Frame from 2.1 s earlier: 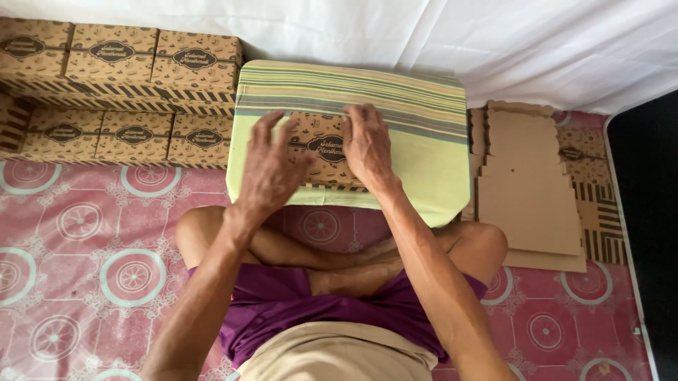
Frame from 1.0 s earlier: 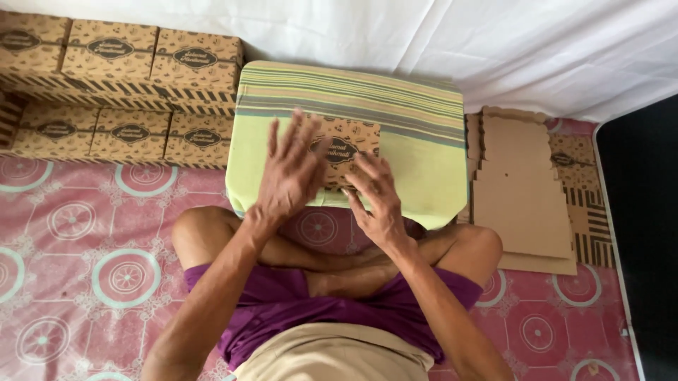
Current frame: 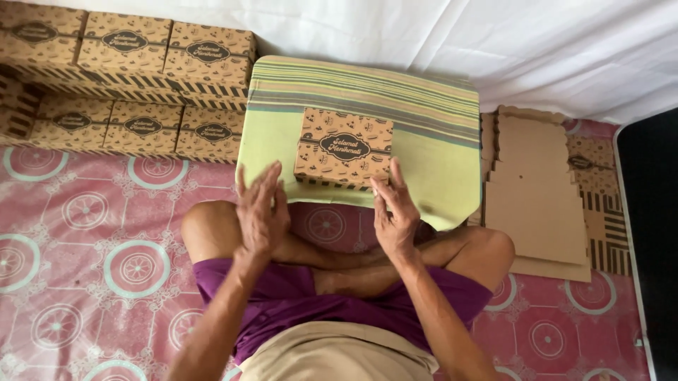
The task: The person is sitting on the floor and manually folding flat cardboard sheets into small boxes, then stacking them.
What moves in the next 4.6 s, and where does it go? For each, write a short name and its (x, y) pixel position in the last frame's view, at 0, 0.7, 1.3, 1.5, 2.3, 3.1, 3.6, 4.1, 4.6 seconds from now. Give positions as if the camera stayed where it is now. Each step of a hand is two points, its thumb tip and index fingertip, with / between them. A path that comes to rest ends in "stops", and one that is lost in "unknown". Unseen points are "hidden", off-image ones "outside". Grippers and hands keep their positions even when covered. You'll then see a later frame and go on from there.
folded printed cardboard box: (344, 148) (298, 157) (216, 167) (171, 157) (37, 130) (34, 115) (103, 107) stops
left hand: (277, 186)/(281, 167) (262, 192)/(244, 174) (200, 184)/(164, 190) (155, 185)/(123, 192) (54, 147)/(25, 169) (90, 144)/(34, 141) (256, 126)/(233, 96) (317, 147)/(310, 124) (317, 143)/(312, 122)
right hand: (379, 191)/(371, 181) (317, 219)/(337, 185) (261, 236)/(252, 207) (304, 200)/(295, 179) (323, 189)/(318, 171) (326, 189)/(322, 171) (336, 175)/(333, 168) (516, 176)/(521, 176) (477, 216)/(499, 208)

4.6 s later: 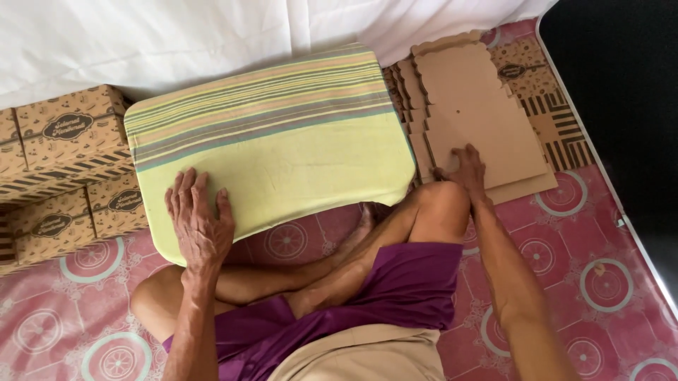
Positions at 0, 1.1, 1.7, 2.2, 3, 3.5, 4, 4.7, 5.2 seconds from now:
flat printed cardboard box sheet: (474, 116) (472, 113) (474, 108) (487, 95) (397, 102) (290, 132) (248, 141) stops
left hand: (225, 189)/(208, 172) (217, 191)/(200, 177) (216, 193)/(199, 178) (214, 196)/(199, 179) (240, 201)/(212, 179) (233, 199)/(242, 204) (135, 179)/(139, 154) (39, 175)/(101, 140) (145, 166)/(142, 144)
right hand: (434, 169)/(452, 150) (462, 159)/(462, 161) (485, 133)/(483, 137) (514, 95)/(512, 102) (411, 91)/(409, 104) (269, 156)/(274, 162) (324, 89)/(330, 50) (326, 104)/(312, 73) (310, 89)/(302, 70)

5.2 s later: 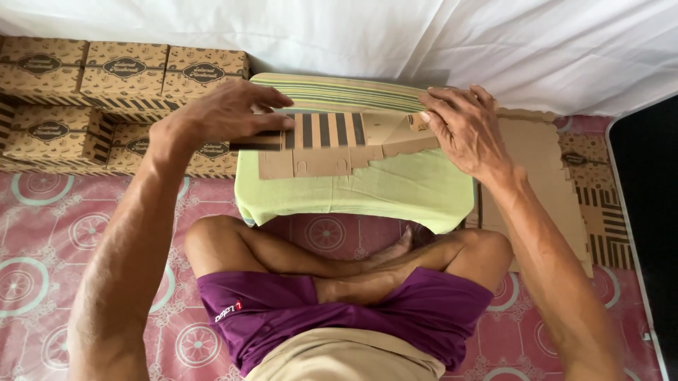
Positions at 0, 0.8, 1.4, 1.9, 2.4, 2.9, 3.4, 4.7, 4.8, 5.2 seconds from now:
flat printed cardboard box sheet: (350, 139) (348, 138) (350, 130) (353, 129) (358, 139) (352, 143) (352, 145) (343, 157) stops
left hand: (294, 123)/(285, 110) (307, 120)/(279, 125) (314, 97)/(283, 112) (368, 71)/(344, 113) (368, 117)/(349, 110) (357, 137)/(340, 123) (351, 143)/(336, 140) (293, 190)/(307, 154) (287, 196)/(299, 153) (275, 206)/(290, 155)
right hand: (425, 115)/(421, 100) (455, 118)/(446, 107) (460, 116)/(453, 108) (459, 123)/(456, 107) (464, 122)/(459, 128) (459, 146)/(463, 139) (450, 165)/(451, 152) (420, 199)/(407, 190) stops

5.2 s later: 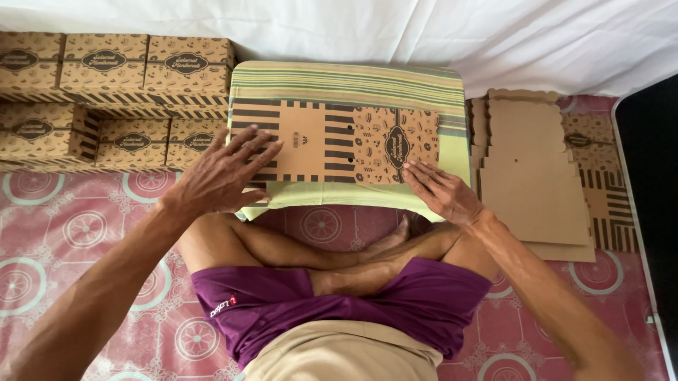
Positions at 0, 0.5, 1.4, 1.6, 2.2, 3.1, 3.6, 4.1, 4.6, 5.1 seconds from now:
flat printed cardboard box sheet: (335, 142) (336, 138) (337, 130) (339, 122) (335, 122) (335, 128) stops
left hand: (268, 197)/(280, 144) (261, 188)/(276, 140) (248, 151)/(272, 127) (254, 147)/(278, 125) (340, 147)/(353, 124) (350, 171)/(355, 139) (349, 170)/(353, 137) (370, 102)/(370, 87) (419, 98)/(413, 97) (405, 96)/(396, 97)
right hand: (416, 181)/(402, 172) (417, 178)/(404, 168) (415, 170)/(402, 159) (416, 165)/(402, 154) (415, 166)/(403, 155) (405, 178)/(397, 159) (370, 142)/(377, 108) (370, 145)/(377, 110) (370, 148)/(375, 118) (373, 143)/(374, 116)

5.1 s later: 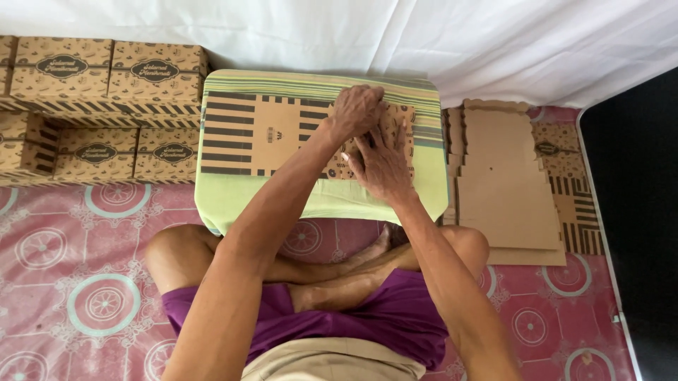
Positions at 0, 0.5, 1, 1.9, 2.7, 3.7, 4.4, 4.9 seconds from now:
left hand: (381, 102)/(373, 103) (409, 103)/(409, 101) (399, 118)/(394, 115) (257, 128)/(233, 101) (274, 131)/(260, 97) (349, 154)/(342, 122) (218, 153)/(200, 126) (338, 164)/(322, 133)

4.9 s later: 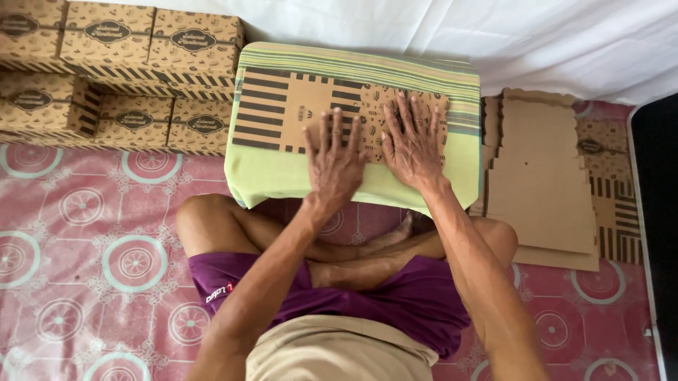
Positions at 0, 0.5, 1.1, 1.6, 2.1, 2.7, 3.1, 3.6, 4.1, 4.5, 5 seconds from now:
left hand: (368, 149)/(355, 117) (255, 133)/(232, 105) (336, 120)/(326, 86) (337, 120)/(326, 87) (336, 123)/(324, 85) (337, 123)/(325, 87) stops
right hand: (386, 135)/(386, 103) (386, 134)/(388, 104) (386, 136)/(386, 106) (363, 152)/(372, 124) (440, 165)/(465, 141) (443, 184)/(446, 156) (451, 176)/(443, 166) (403, 163)/(415, 148) (433, 166)/(439, 158) (388, 152)/(395, 132) (375, 122)/(393, 92)

